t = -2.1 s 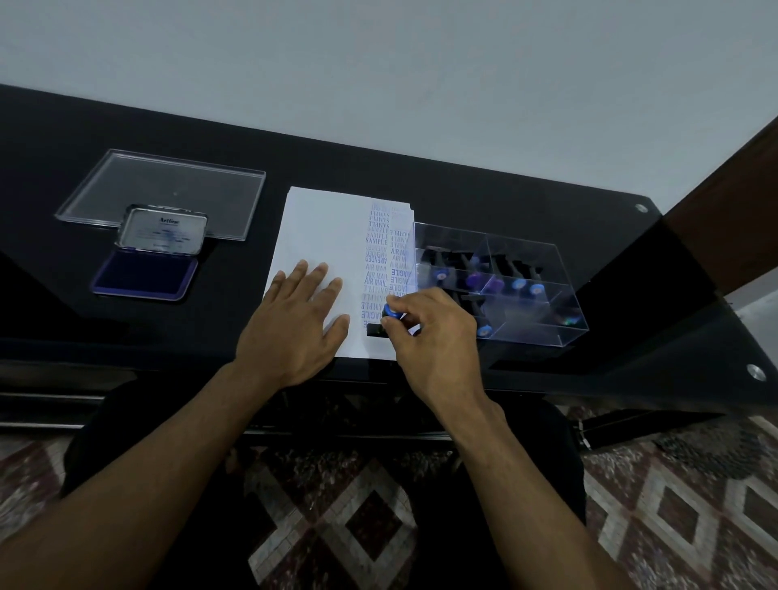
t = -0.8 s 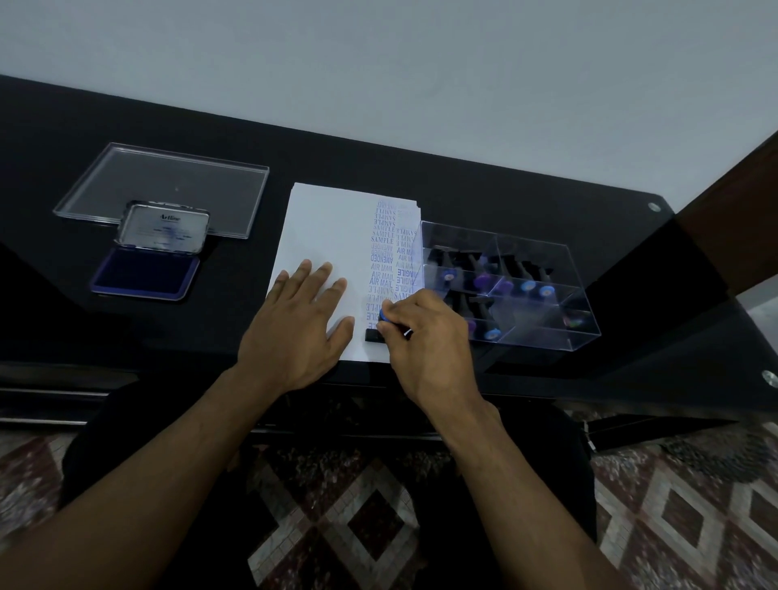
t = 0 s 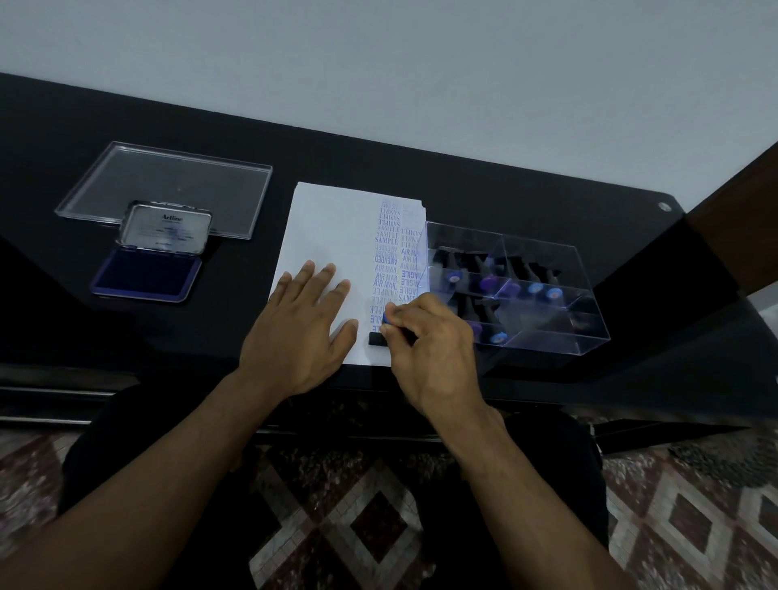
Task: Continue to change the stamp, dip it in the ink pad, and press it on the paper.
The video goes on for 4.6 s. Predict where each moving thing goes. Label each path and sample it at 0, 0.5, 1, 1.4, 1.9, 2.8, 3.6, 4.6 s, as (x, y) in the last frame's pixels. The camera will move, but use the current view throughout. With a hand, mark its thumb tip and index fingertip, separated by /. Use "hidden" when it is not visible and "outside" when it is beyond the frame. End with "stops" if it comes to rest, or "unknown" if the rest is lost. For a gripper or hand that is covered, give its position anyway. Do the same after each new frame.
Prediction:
black stamp with blue cap: (385, 330) (386, 332) (387, 332) (409, 327) (414, 322) (494, 310) (440, 303) (444, 325)
left hand: (351, 320)/(340, 284) (351, 321)/(340, 284) (352, 320)/(341, 284) (352, 319)/(340, 283) (351, 320)/(341, 282) (412, 305)/(408, 265) (412, 312)/(402, 280) (478, 267)/(469, 235)
right hand: (390, 322)/(388, 318) (388, 328)/(388, 320) (389, 325)/(390, 312) (421, 323)/(430, 304) (431, 320)/(440, 300) (518, 309)/(526, 296) (445, 295)/(449, 309) (541, 285)/(535, 297)

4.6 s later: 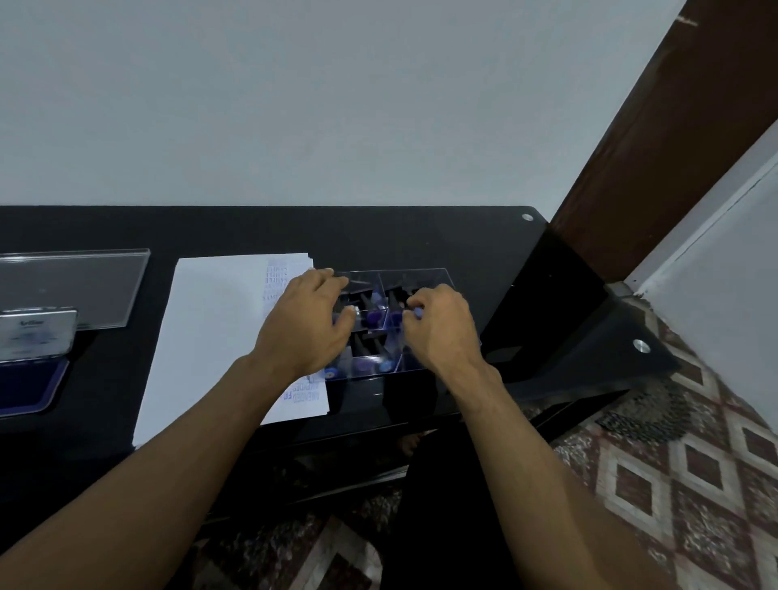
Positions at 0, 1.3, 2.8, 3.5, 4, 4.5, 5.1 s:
black stamp with light blue cap: (417, 309) (428, 295) (167, 317) outside outside outside outside
left hand: (349, 306)/(340, 278) (383, 297)/(376, 270) (113, 354)/(95, 314) outside outside outside outside
right hand: (411, 309)/(408, 321) (426, 291)/(426, 293) (176, 317)/(164, 303) outside outside outside outside

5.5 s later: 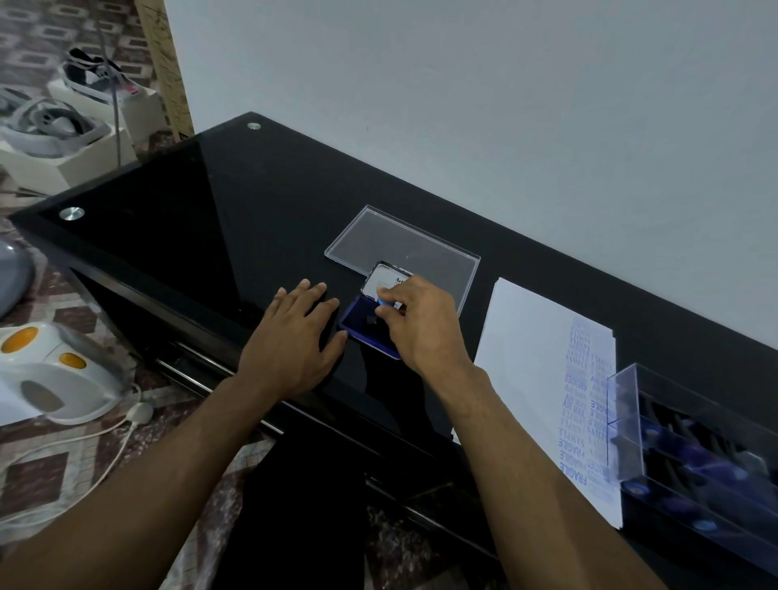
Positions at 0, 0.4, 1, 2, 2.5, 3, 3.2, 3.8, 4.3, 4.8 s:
black stamp with light blue cap: (381, 310) (380, 309) (382, 310) (583, 416) (592, 446) (602, 478) (606, 481) (602, 486) (596, 482) (594, 481)
left hand: (345, 331)/(331, 300) (344, 330)/(332, 300) (344, 329)/(332, 294) (532, 404)/(520, 355) (528, 412)/(515, 369) (530, 415)/(514, 370) (530, 413)/(531, 370) (543, 429)/(529, 389) stops
right hand: (382, 303)/(382, 290) (380, 305)/(380, 289) (381, 305)/(381, 288) (591, 409)/(590, 389) (599, 438)/(599, 419) (609, 471)/(610, 456) (612, 474)/(614, 457) (608, 478)/(611, 461) (602, 474)/(604, 456) (596, 474)/(600, 459)

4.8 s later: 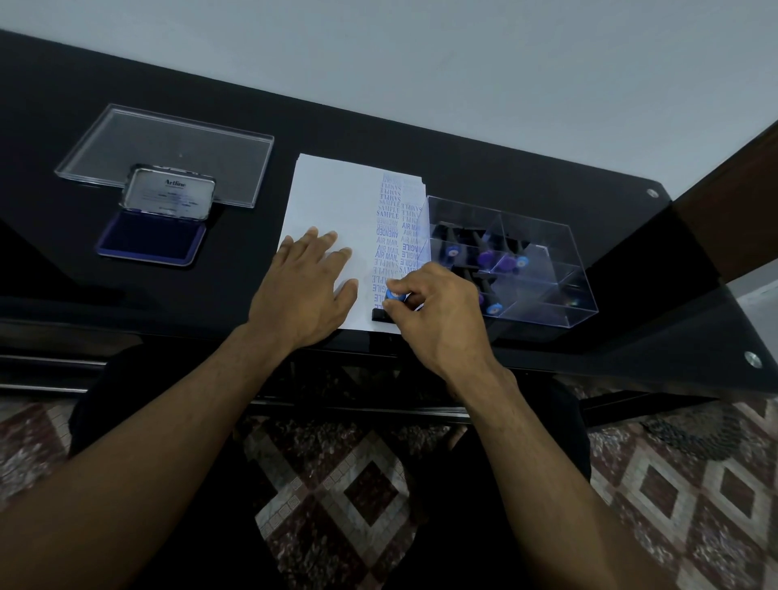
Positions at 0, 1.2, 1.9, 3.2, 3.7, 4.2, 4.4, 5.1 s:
black stamp with light blue cap: (389, 305) (389, 305) (389, 306) (435, 284) (431, 282) (360, 256) (288, 242) (124, 201)
left hand: (352, 280)/(342, 252) (351, 281)/(342, 252) (351, 281)/(342, 251) (351, 281)/(342, 252) (351, 282)/(341, 255) (288, 262)/(273, 222) (219, 257)/(198, 221) (86, 246)/(59, 217)
right hand: (389, 299)/(390, 285) (388, 301)/(390, 289) (386, 302)/(391, 288) (455, 274)/(459, 265) (451, 271)/(455, 260) (379, 245)/(382, 230) (305, 231)/(306, 213) (125, 198)/(123, 178)

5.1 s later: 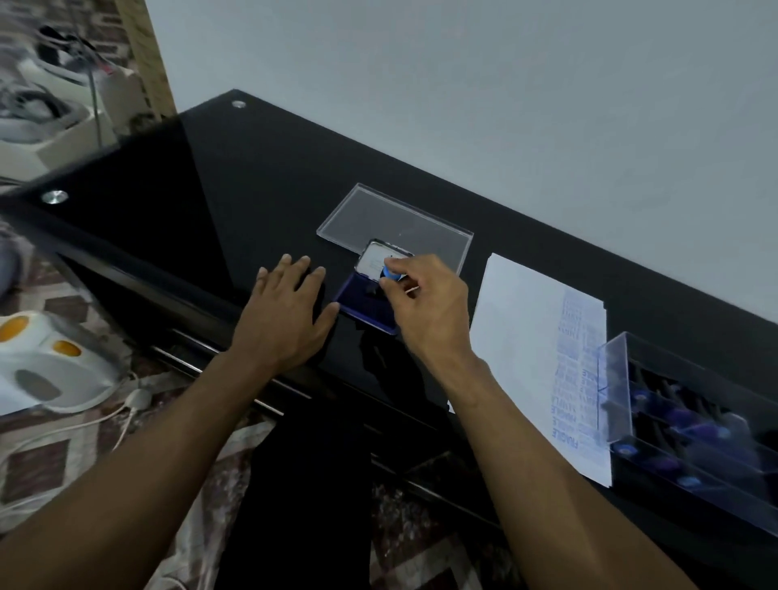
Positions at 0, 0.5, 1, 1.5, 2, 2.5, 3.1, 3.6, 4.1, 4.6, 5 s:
black stamp with light blue cap: (385, 280) (382, 287) (382, 289) (380, 289) (380, 289) (381, 288) (428, 305) (550, 390) (583, 427) (569, 430) (559, 429)
left hand: (335, 301)/(316, 269) (332, 304)/(318, 274) (333, 304)/(317, 273) (333, 303)/(317, 273) (332, 303)/(316, 273) (331, 303)/(316, 273) (364, 317)/(356, 273) (480, 367)/(478, 320) (523, 392)/(514, 345) (525, 395)/(510, 354) (521, 393)/(508, 354)
right hand: (388, 278)/(391, 262) (381, 284)/(385, 267) (379, 284)/(384, 269) (380, 285)/(384, 270) (380, 286)/(384, 273) (380, 283)/(383, 269) (429, 308)/(434, 286) (553, 387)/(558, 368) (587, 423)/(595, 404) (572, 426)/(580, 407) (561, 425)/(568, 406)

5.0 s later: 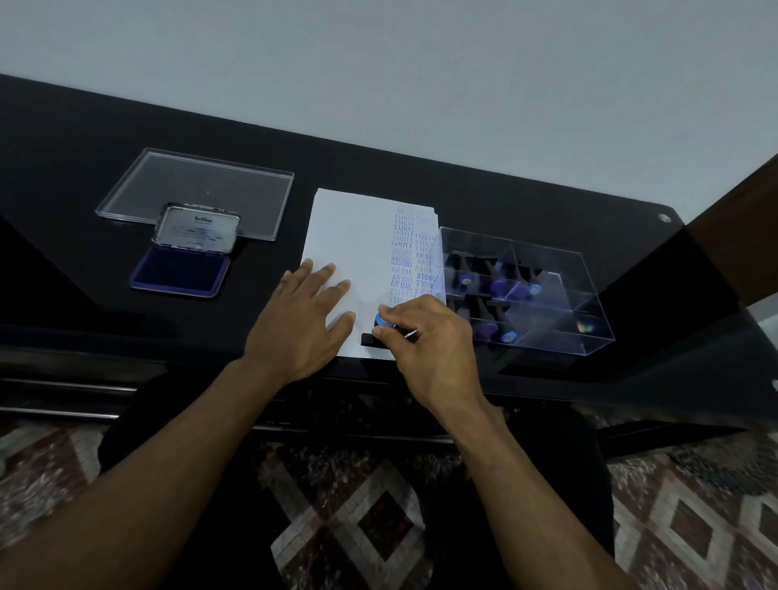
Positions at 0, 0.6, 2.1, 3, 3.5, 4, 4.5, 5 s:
black stamp with light blue cap: (378, 331) (372, 331) (373, 331) (425, 307) (422, 308) (412, 302) (308, 264) (191, 236)
left hand: (349, 311)/(343, 281) (350, 312)/(342, 283) (351, 312)/(343, 281) (348, 313)/(343, 282) (348, 312)/(343, 281) (346, 309)/(335, 276) (239, 282)/(218, 247) (137, 278)/(109, 249)
right hand: (379, 327)/(381, 307) (374, 327)/(374, 314) (371, 327)/(376, 316) (443, 300)/(450, 285) (440, 299)/(444, 287) (431, 294)/(436, 277) (316, 263)/(318, 241) (195, 234)/(192, 213)

